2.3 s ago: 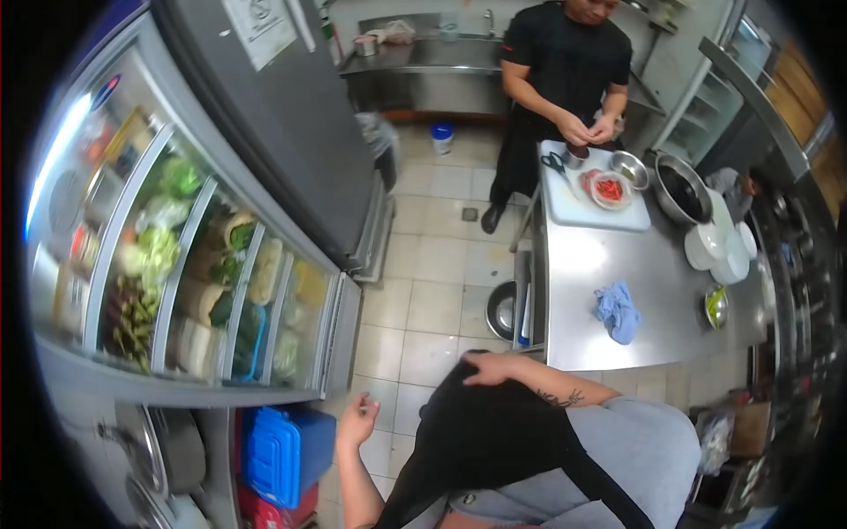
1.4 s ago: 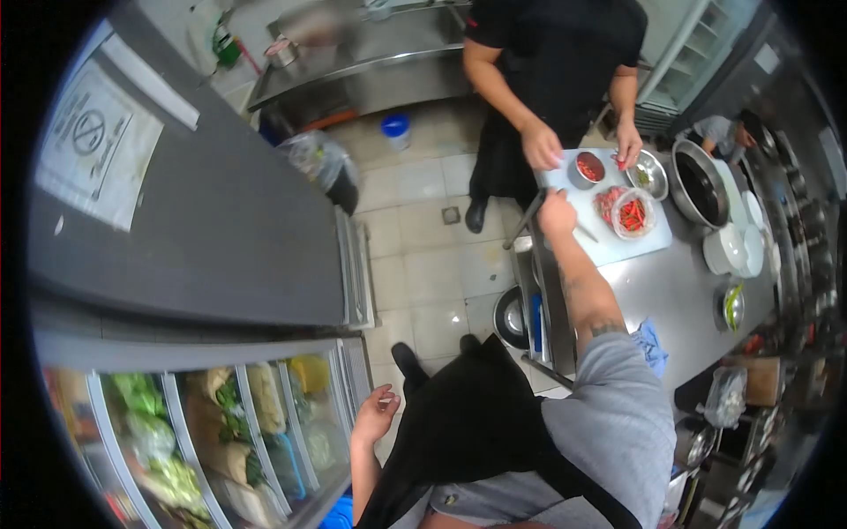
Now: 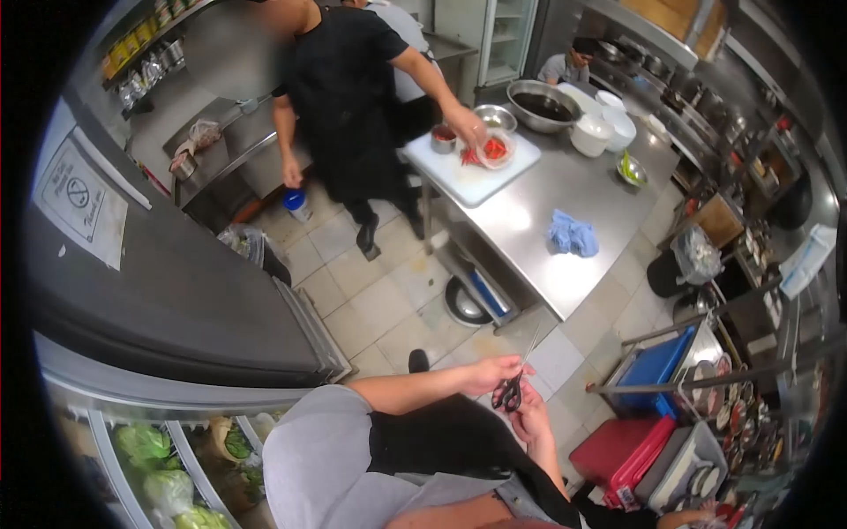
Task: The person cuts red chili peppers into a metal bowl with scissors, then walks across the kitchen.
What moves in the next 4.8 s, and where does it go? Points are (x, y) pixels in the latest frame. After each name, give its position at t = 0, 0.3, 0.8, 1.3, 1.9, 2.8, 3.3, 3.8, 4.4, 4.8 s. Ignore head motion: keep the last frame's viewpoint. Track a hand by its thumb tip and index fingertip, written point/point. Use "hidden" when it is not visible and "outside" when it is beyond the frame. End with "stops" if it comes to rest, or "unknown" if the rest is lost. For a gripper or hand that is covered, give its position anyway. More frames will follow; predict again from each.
black-handled scissors: (516, 384) (504, 326) (509, 240) (491, 152) (465, 130) (443, 108) (446, 110) (460, 106) stops
small bunch of red chili peppers: hidden hidden hidden hidden hidden hidden (480, 150) (468, 115) (464, 124) (468, 126)
left hand: (520, 364)/(532, 371) (514, 332)/(526, 337) (487, 292)/(493, 296) (450, 175)/(460, 169) (451, 134)/(456, 136) (470, 152)/(472, 154) (473, 147)/(479, 149) (462, 113)/(465, 118) (457, 124)/(459, 127) (462, 126)/(464, 130)
right hand: (510, 395)/(507, 386) (500, 356)/(501, 345) (502, 287)/(525, 275) (486, 206)/(492, 204) (452, 177)/(466, 184) (435, 151)/(441, 158) (439, 150)/(450, 164) (443, 142)/(456, 153) (449, 139)/(453, 155) (450, 141)/(453, 157)

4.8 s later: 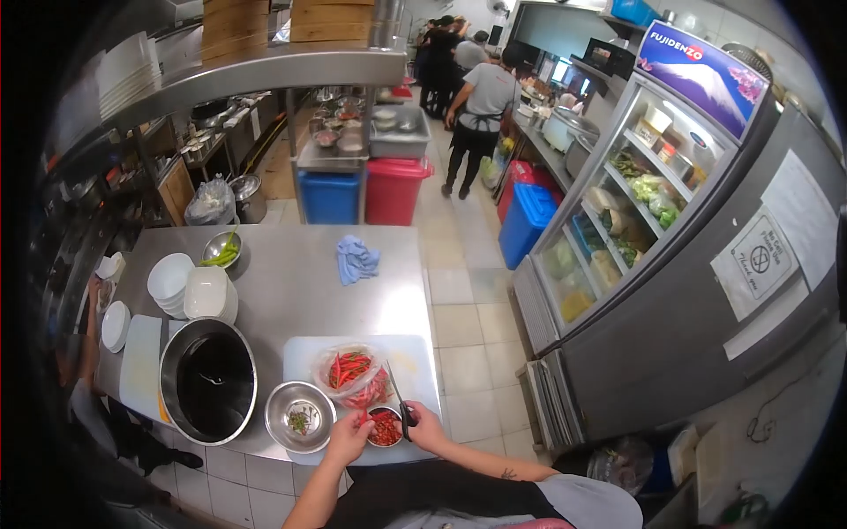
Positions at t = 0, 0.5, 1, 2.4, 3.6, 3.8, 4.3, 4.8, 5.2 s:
black-handled scissors: (401, 403) (423, 408) (544, 390) (404, 447) (401, 445) (403, 447) stops
small bunch of red chili peppers: (361, 419) (364, 425) (358, 416) (364, 439) (364, 438) (365, 437) (361, 438) stops
left hand: (371, 423)/(370, 419) (374, 426)/(373, 424) (363, 422)/(361, 420) (371, 441)/(366, 441) (370, 438)/(367, 442) (370, 438)/(367, 442) (370, 438)/(369, 438) (364, 436)/(361, 437) (363, 440)/(362, 441)
right hand: (394, 423)/(404, 403) (412, 425)/(422, 405) (501, 450)/(516, 379) (408, 463)/(407, 457) (405, 458)/(405, 455) (406, 461)/(407, 457) (403, 460)/(405, 457) (405, 459)/(403, 451) (406, 459)/(407, 446)

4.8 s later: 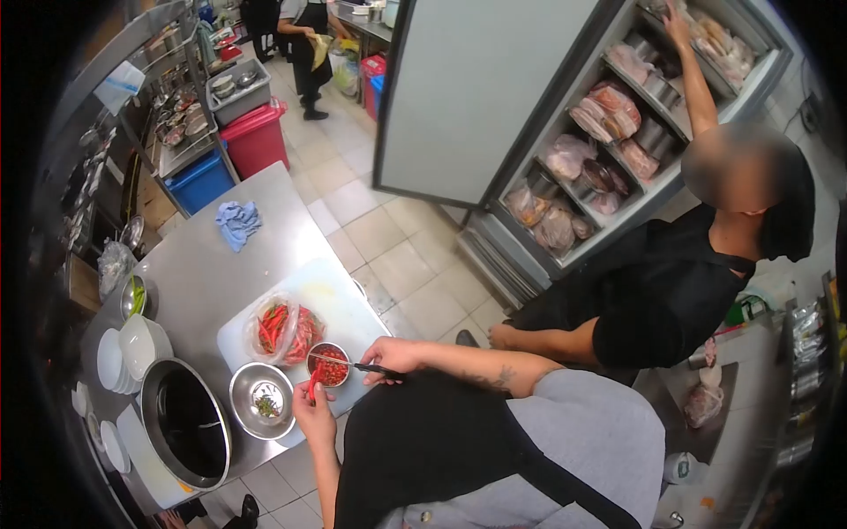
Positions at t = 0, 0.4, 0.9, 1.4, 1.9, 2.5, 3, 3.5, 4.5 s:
black-handled scissors: (360, 366) (362, 367) (350, 349) (405, 238) (358, 361) (351, 366) (356, 368) (352, 368) (343, 352)
left hand: (318, 383)/(318, 385) (321, 387)/(322, 388) (301, 380)/(303, 378) (311, 395)/(310, 394) (317, 378)/(318, 381) (325, 379)/(325, 383) (326, 380)/(327, 384) (325, 378)/(326, 383) (316, 383)/(319, 387)
right hand: (366, 384)/(363, 377) (367, 383)/(363, 369) (367, 375)/(348, 344) (422, 251)/(406, 229) (368, 375)/(362, 365) (359, 380)/(357, 372) (366, 382)/(363, 375) (362, 381)/(360, 375) (362, 376)/(343, 341)

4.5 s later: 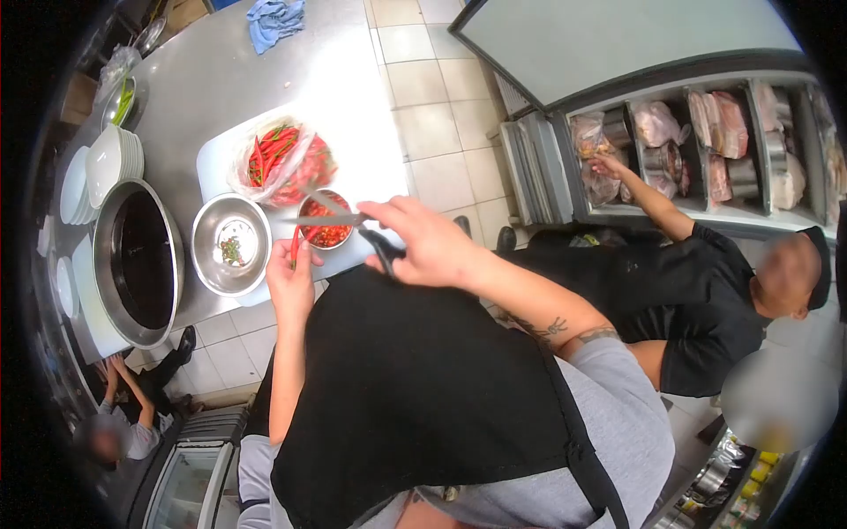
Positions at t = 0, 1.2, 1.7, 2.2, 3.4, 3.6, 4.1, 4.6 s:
black-handled scissors: (360, 222) (362, 232) (358, 236) (357, 237) (357, 240) stops
small bunch of red chili peppers: (295, 245) (309, 235) (293, 238) (300, 248) (313, 244) stops
left hand: (305, 242)/(306, 248) (314, 231)/(313, 239) (302, 235)/(304, 234) (315, 241)/(318, 251) stops
right hand: (373, 262)/(365, 208) (373, 258)/(365, 242) (368, 262)/(362, 245) (367, 265)/(362, 244) (368, 262)/(364, 250) stops

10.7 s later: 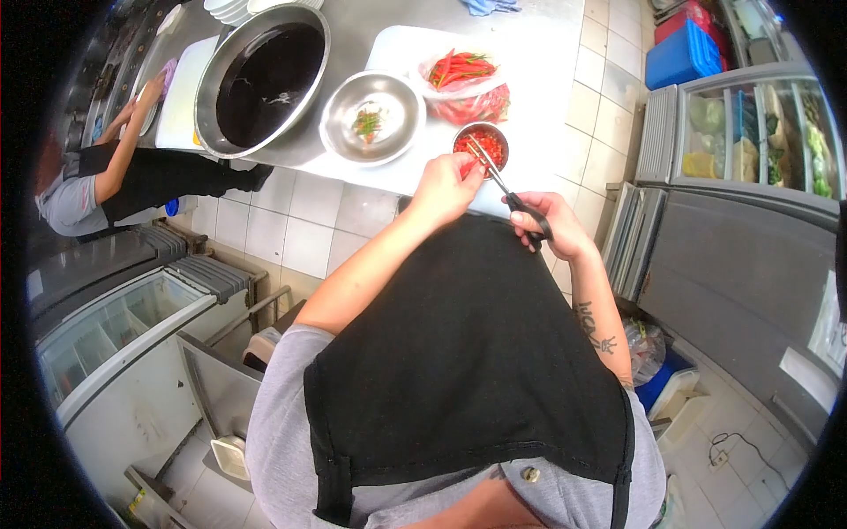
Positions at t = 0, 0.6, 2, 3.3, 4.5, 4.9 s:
left hand: (480, 172)/(474, 177) (480, 169)/(473, 172) (484, 164)/(481, 163) (392, 131)/(382, 114) (471, 169)/(469, 161) (473, 165)/(472, 159)

